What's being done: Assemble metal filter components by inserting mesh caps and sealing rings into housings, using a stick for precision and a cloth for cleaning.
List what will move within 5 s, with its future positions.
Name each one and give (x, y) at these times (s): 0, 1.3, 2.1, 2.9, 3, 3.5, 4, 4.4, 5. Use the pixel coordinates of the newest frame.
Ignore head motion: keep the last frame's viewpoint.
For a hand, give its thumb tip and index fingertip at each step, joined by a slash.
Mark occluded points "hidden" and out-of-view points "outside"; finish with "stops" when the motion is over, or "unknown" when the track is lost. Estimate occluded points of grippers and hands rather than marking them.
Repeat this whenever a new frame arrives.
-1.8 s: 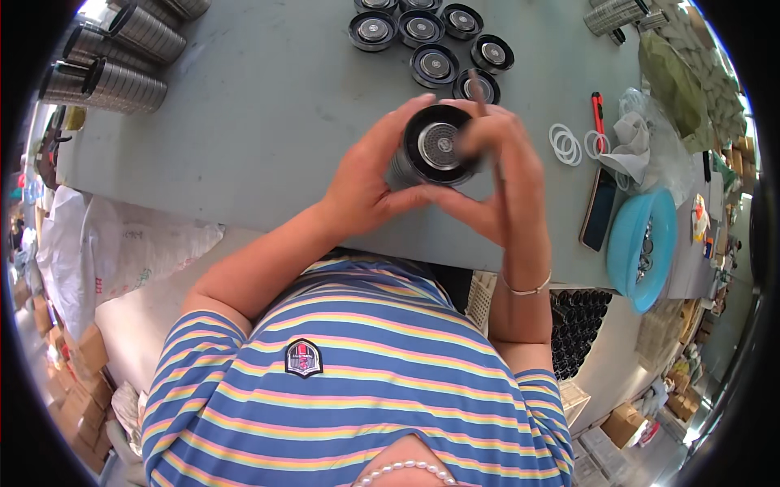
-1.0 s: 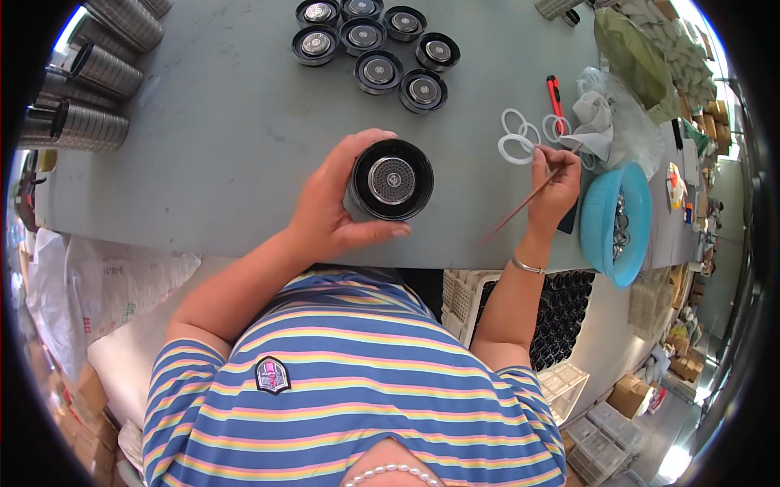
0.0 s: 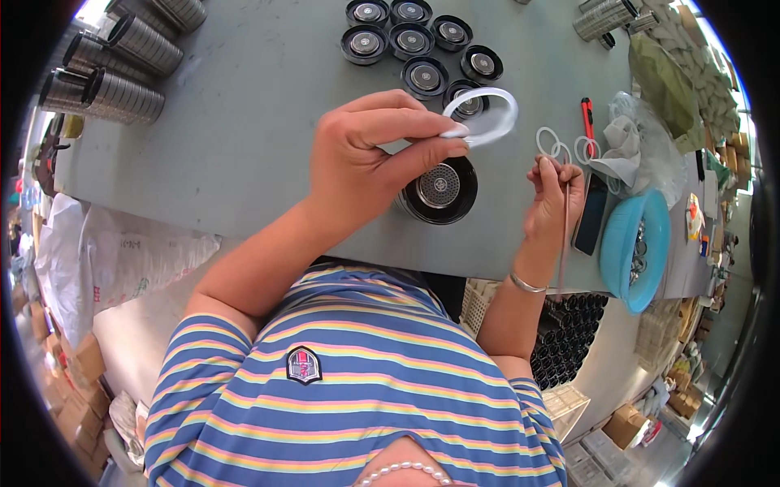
brown wooden stick: (565, 231) (601, 239) (574, 191) (532, 82) (488, 74) (442, 87) (606, 191) (586, 172) (598, 165)
white sealing ring: (480, 117) (514, 154) stops
black-rimmed mesh filter cap: (466, 100) (466, 100) (466, 100) (466, 100) (466, 101) (446, 184) stops
left hand: (451, 147)/(457, 129) (424, 166)/(423, 142) (440, 231)/(434, 162) (450, 232)/(443, 148) (451, 235)/(444, 150) (449, 251)/(438, 136) (459, 220)/(453, 155) (458, 226)/(452, 157) (454, 232)/(455, 158)
right hand: (546, 161)/(561, 172) (599, 172)/(581, 149) (476, 199)/(486, 198) (513, 96)/(508, 106) (490, 100)/(496, 108) (480, 164)/(481, 147) (516, 152)/(507, 164) (479, 182)/(477, 194) (492, 163)/(503, 174)

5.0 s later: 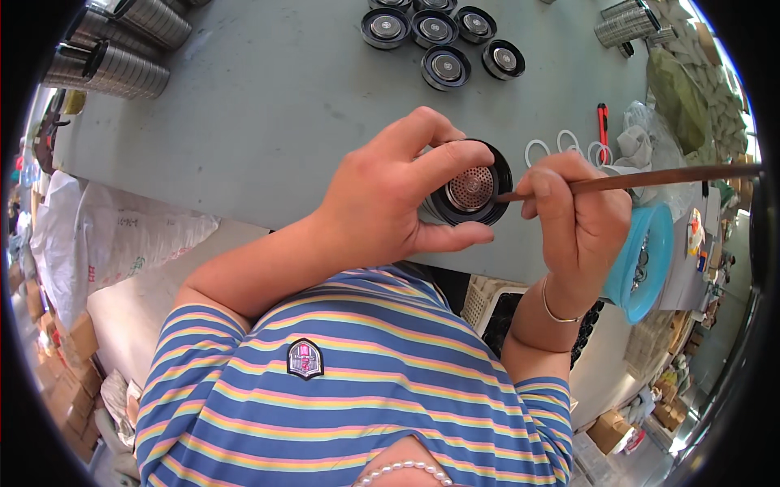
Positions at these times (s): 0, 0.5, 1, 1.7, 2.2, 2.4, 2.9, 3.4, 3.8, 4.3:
brown wooden stick: (628, 180) (632, 135) (569, 148) (602, 191) (631, 242) (593, 243) (622, 266) (592, 240) (650, 224) (638, 207)
white sealing ring: (537, 155) (537, 155) (537, 155) (537, 156) (549, 201) (493, 181) (534, 170) (488, 188) (488, 192) (487, 196)
black-rimmed mesh filter cap: (502, 58) (502, 58) (536, 80) (492, 189) (489, 186) (494, 187) (490, 186) stops
left hand: (473, 230)/(484, 154) (476, 239)/(471, 129) (467, 242)/(472, 134) (497, 249)/(503, 130) (492, 253)/(499, 127) (493, 258)/(502, 129) (496, 259)/(501, 132) (493, 262)/(504, 134) (502, 234)/(511, 150) (492, 238)/(496, 159)
right hand: (524, 164)/(533, 177) (587, 82)/(566, 71) (518, 112)/(555, 96) (535, 168)/(549, 170) (581, 194)/(620, 199) (531, 161)/(580, 175) (562, 172)/(627, 198) (560, 228)/(553, 190) (560, 174)/(555, 166) (554, 192)/(556, 197)

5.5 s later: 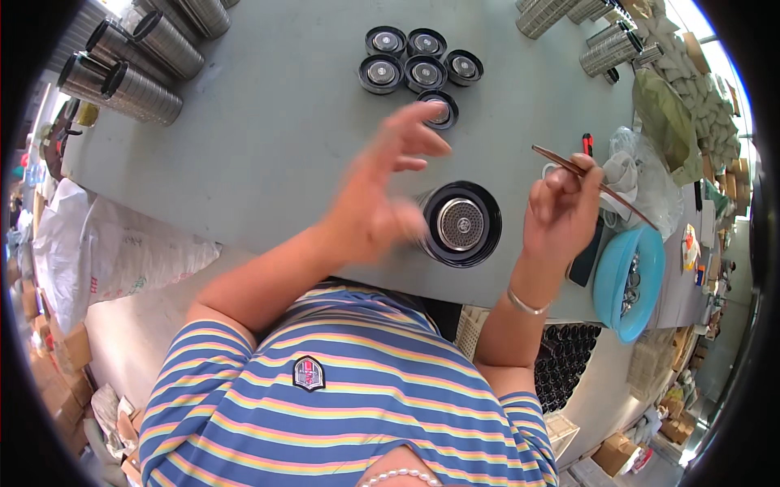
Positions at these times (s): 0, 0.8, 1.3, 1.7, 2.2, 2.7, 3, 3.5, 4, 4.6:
brown wooden stick: (600, 185) (592, 200) (622, 243) (600, 260) (615, 187) (585, 221) (601, 241) (650, 277) (634, 251) (626, 215)
stack of metal filter caps: (436, 223) (434, 227) (443, 234) (437, 235) (435, 228) (427, 223) (427, 223) (433, 230) (443, 238) (456, 242)
black-rimmed mesh filter cap: (438, 110) (473, 223) (473, 224) (468, 223) (470, 222) (474, 227) (474, 227) hidden hidden hidden
black-rimmed mesh filter cap: (380, 73) (380, 73) (380, 73) (380, 73) (380, 73) (376, 73) (455, 154) (488, 225) stops
left hand: (450, 222)/(430, 111) (459, 268)/(484, 176) (467, 265)/(478, 189) (477, 270)/(485, 184) (474, 269)/(477, 151) (398, 89)/(359, 54) (444, 206)/(444, 83) (468, 278)/(499, 172) (478, 279)/(487, 190) (480, 274)/(489, 185)
right hand: (594, 172)/(564, 161) (583, 178)/(555, 168) (545, 209)/(536, 209) (458, 258)/(482, 241) (522, 201)/(523, 220) (578, 215)/(548, 220) (602, 234)/(573, 233) (666, 294)/(621, 237) (558, 220)/(567, 219) (574, 193)/(567, 203)

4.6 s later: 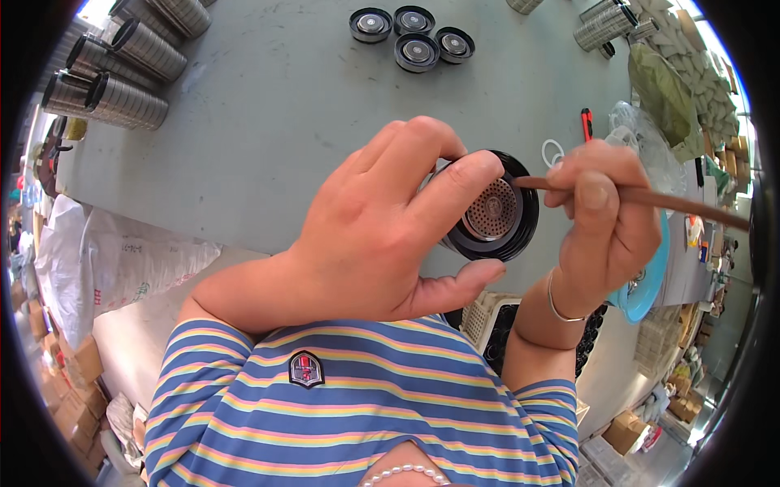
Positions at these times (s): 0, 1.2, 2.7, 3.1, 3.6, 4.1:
brown wooden stick: (640, 196) (633, 211) (676, 243) (677, 241) (679, 209) (659, 183)
stack of metal filter caps: (457, 226) (437, 207) (459, 222) (455, 227) (455, 227) (450, 222)
black-rimmed mesh filter cap: (370, 24) (370, 24) (517, 208) (512, 212) stops
left hand: (484, 261)/(489, 166) (481, 266)/(477, 90) (510, 272)/(515, 161) (512, 276)/(503, 162) (511, 282)/(504, 163) (511, 284)/(518, 119)
right hand: (584, 172)/(575, 183) (578, 204)/(547, 208) (643, 205)/(603, 188) (632, 201)/(600, 193) (602, 199)/(584, 208) (530, 164)/(544, 166)

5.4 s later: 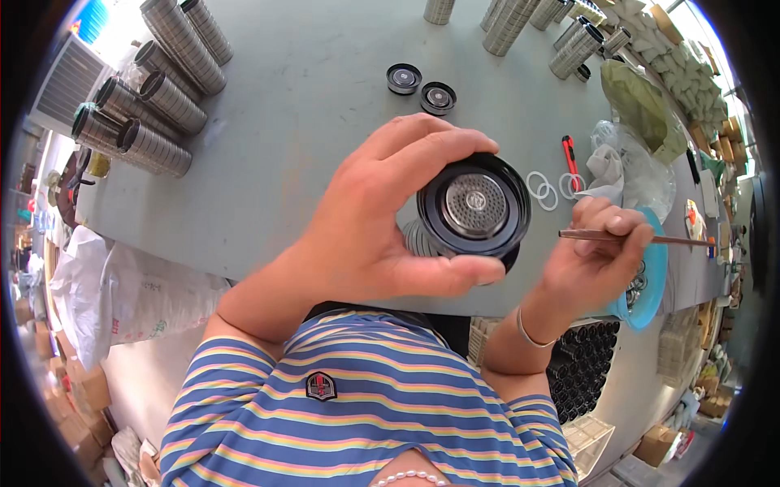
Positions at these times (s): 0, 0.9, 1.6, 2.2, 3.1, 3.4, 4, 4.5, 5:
brown wooden stick: (640, 239) (625, 237) (593, 232) (626, 190) (575, 234) (603, 236) (662, 255) (637, 235) (620, 161)
stack of metal filter caps: (427, 239) (440, 245) (447, 254) (430, 234) (430, 234) (430, 234) (433, 235) (441, 250) (447, 249)
black-rimmed mesh filter cap: (474, 205) (481, 227) (475, 228) (463, 213) (463, 213) hidden hidden hidden hidden
black-rimmed mesh filter cap: (403, 78) (403, 78) (403, 78) (403, 78) (504, 216) (479, 224) (492, 219) (487, 226) (488, 227)
left hand: (476, 273)/(484, 148) (493, 286)/(495, 167) (495, 276)/(473, 177) (441, 190)/(410, 86) (447, 279)/(469, 100) (453, 270)/(455, 131) (484, 276)/(510, 152) (496, 281)/(511, 170) (501, 278)/(521, 142)
right hand: (653, 233)/(611, 224) (645, 243)/(596, 204) (484, 258)/(493, 239) (623, 206)/(577, 224) (541, 233)/(520, 245) (562, 233)/(533, 244) (635, 243)/(606, 220) (556, 259)/(558, 240) (534, 158)/(534, 170)

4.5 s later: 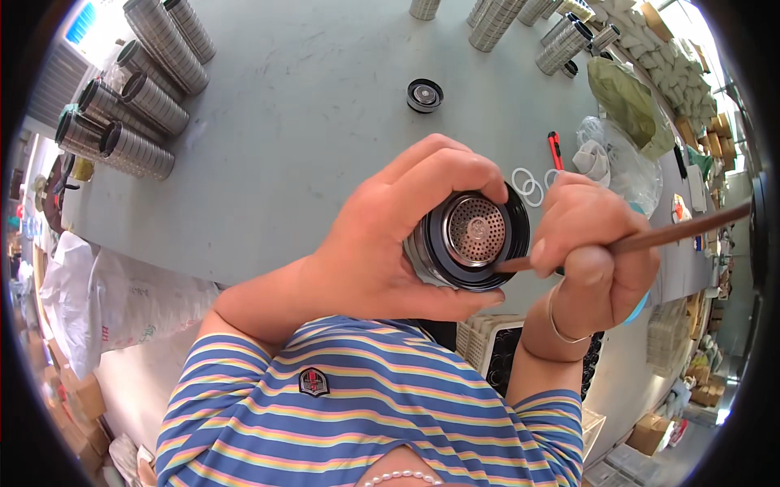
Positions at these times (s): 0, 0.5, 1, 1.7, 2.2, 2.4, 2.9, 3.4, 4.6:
brown wooden stick: (628, 243) (613, 170) (606, 107) (612, 140) (656, 181) (678, 240) (666, 208) (674, 213) (690, 184)
stack of metal filter caps: (429, 253) (435, 253) (434, 246) (434, 239) (424, 248) (444, 234) stops
black-rimmed mesh filter cap: (424, 95) (424, 95) (424, 95) (563, 114) (495, 218) (513, 224) (499, 228) stops
left hand: (485, 285)/(500, 176) (490, 282)/(512, 148) (485, 287)/(497, 170) (485, 293)/(462, 141) (462, 362)/(453, 84) (501, 296)/(516, 148) (496, 319)/(502, 173) (503, 304)/(500, 177) (501, 295)/(514, 122)
right hand: (546, 269)/(547, 247) (524, 166)/(524, 177) (611, 109)/(574, 109) (554, 166)/(574, 92) (647, 231)/(610, 149) (688, 253)/(603, 185) (616, 174)/(585, 190) (651, 188)/(611, 202) (582, 183)/(585, 200)

